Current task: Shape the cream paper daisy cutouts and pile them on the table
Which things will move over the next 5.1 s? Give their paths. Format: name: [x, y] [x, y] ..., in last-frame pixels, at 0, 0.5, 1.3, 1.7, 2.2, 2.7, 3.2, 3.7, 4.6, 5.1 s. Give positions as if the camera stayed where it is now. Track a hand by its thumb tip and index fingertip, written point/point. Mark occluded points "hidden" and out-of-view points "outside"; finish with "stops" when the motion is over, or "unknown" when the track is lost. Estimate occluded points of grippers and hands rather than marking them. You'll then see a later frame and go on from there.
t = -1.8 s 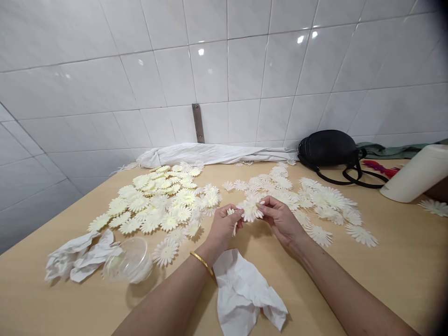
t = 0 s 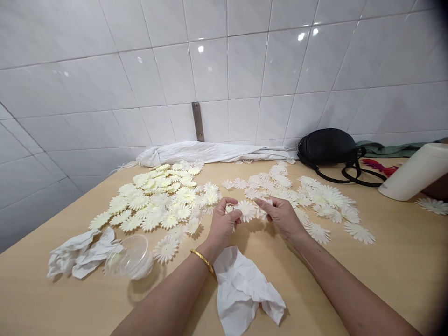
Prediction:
left hand: [243, 214]/[239, 206] [249, 210]/[245, 218] [244, 206]/[237, 213] [246, 207]/[244, 215] [253, 210]/[248, 216] [245, 210]/[239, 216] [243, 203]/[232, 212] [247, 211]/[239, 204] [247, 209]/[237, 212] [247, 216]/[242, 208]
right hand: [257, 201]/[274, 212] [245, 218]/[260, 223] [270, 195]/[272, 201] [251, 208]/[257, 213] [255, 201]/[262, 216] [259, 199]/[263, 209] [262, 204]/[269, 210] [256, 204]/[268, 213] [267, 197]/[269, 205] [260, 203]/[264, 211]

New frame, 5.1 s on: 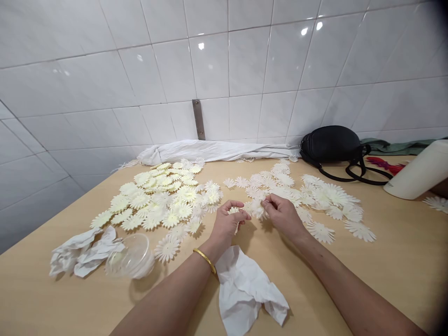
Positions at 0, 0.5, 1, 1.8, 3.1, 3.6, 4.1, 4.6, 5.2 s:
stack of cream paper daisy cutouts: [244, 212] [241, 210] [236, 215] [236, 216] [247, 215] [252, 217] [249, 219] stops
left hand: [249, 215]/[243, 207] [246, 209]/[242, 215] [244, 208]/[237, 210] [239, 207]/[235, 207] [247, 198]/[241, 217] [259, 216]/[247, 216] [258, 216]/[251, 217] [254, 204]/[247, 217] [249, 202]/[247, 220]
right hand: [261, 202]/[266, 210] [265, 199]/[268, 209] [249, 215]/[240, 206] [260, 196]/[258, 193] [252, 207]/[243, 203] [259, 198]/[262, 210] [280, 194]/[276, 188] [256, 200]/[248, 209] [261, 200]/[263, 206]

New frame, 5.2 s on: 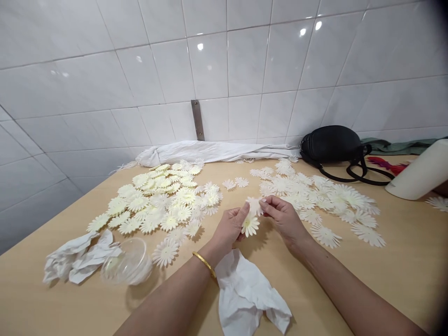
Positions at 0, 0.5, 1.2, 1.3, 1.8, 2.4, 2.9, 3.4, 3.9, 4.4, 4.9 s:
stack of cream paper daisy cutouts: [250, 223] [247, 217] [250, 222] [249, 218] [246, 216] [247, 212] [249, 222] [248, 217] [247, 217] [251, 222] [239, 226]
thin white paper daisy cutout: hidden hidden hidden hidden hidden hidden hidden hidden hidden [247, 208] [258, 205]
left hand: [249, 204]/[247, 223] [255, 210]/[247, 217] [250, 204]/[254, 217] [256, 211]/[257, 214] [255, 213]/[248, 215] [253, 204]/[242, 218] [250, 201]/[242, 223] [259, 215]/[253, 217] [254, 210]/[244, 221] [256, 208]/[244, 227] [250, 206]/[242, 221]
right hand: [262, 202]/[263, 208] [264, 199]/[258, 203] [252, 209]/[250, 214] [254, 207]/[253, 213] [272, 198]/[266, 197] [255, 204]/[244, 205] [249, 213]/[244, 212] [256, 208]/[256, 218] [278, 195]/[272, 189] [253, 207]/[247, 211] [261, 200]/[266, 211]

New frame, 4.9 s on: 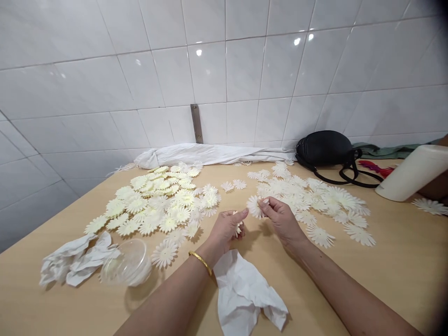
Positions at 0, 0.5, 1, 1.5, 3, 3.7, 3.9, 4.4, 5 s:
stack of cream paper daisy cutouts: [238, 227] [239, 222] [243, 220] [242, 220] [244, 213] [243, 220] [242, 217] stops
thin white paper daisy cutout: [256, 206] [244, 212] [243, 211] [245, 214] hidden hidden hidden hidden hidden
left hand: [249, 207]/[240, 222] [250, 210]/[243, 217] [254, 212]/[248, 219] [250, 210]/[241, 218] [249, 207]/[241, 217] [244, 202]/[243, 218] [246, 205]/[243, 213] stops
right hand: [259, 201]/[263, 211] [257, 211]/[250, 210] [248, 220]/[251, 218] [271, 202]/[269, 201] [255, 202]/[252, 212] [267, 203]/[271, 211] [274, 201]/[273, 196] [271, 200]/[273, 190] [240, 188]/[241, 181]

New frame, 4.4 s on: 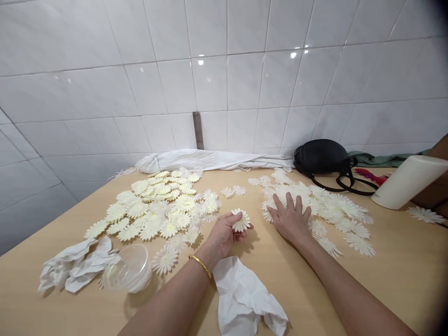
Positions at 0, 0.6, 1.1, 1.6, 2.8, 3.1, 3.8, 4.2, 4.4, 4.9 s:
stack of cream paper daisy cutouts: [240, 220] [240, 222] [241, 219] [243, 227] [249, 227] [247, 225] [245, 218] [244, 217] [245, 219] [243, 221]
left hand: [244, 214]/[244, 219] [244, 214]/[243, 218] [243, 208]/[242, 219] [239, 205]/[239, 229] [252, 216]/[252, 224] [251, 222]/[247, 222] [249, 214]/[245, 223] [244, 209]/[239, 223] [243, 213]/[244, 230] [249, 217]/[245, 224]
right hand: [271, 207]/[272, 196] [240, 195]/[241, 187] [248, 207]/[238, 216] [244, 222]/[247, 224] [251, 213]/[252, 222] [270, 204]/[269, 201] [254, 209]/[250, 221] [252, 223]/[243, 206] [249, 219]/[248, 218] [255, 207]/[253, 216]

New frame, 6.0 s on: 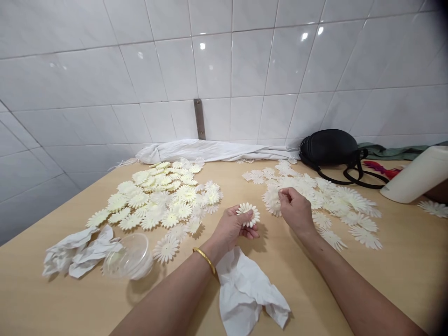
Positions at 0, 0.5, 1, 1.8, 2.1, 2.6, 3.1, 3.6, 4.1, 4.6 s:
stack of cream paper daisy cutouts: [248, 215] [244, 214] [253, 215] [256, 206] [266, 198] [244, 210] [243, 212] [259, 194] [240, 222] [248, 212]
thin white paper daisy cutout: hidden hidden hidden [243, 214] [253, 213] hidden hidden hidden hidden hidden
thin white paper daisy cutout: hidden hidden hidden hidden hidden hidden hidden [246, 214] [228, 199] hidden
left hand: [256, 210]/[251, 217] [251, 204]/[242, 217] [260, 213]/[260, 217] [247, 202]/[243, 211] [253, 210]/[251, 211] [250, 204]/[247, 212] [250, 200]/[244, 218] [251, 207]/[247, 213] [233, 193]/[237, 208] [250, 203]/[246, 218]
right hand: [279, 192]/[277, 196] [254, 202]/[250, 204] [250, 208]/[253, 212] [260, 200]/[264, 203] [269, 192]/[273, 197] [252, 203]/[252, 211] [249, 206]/[248, 209] [264, 197]/[268, 200] [246, 218]/[248, 222] [253, 204]/[253, 209]

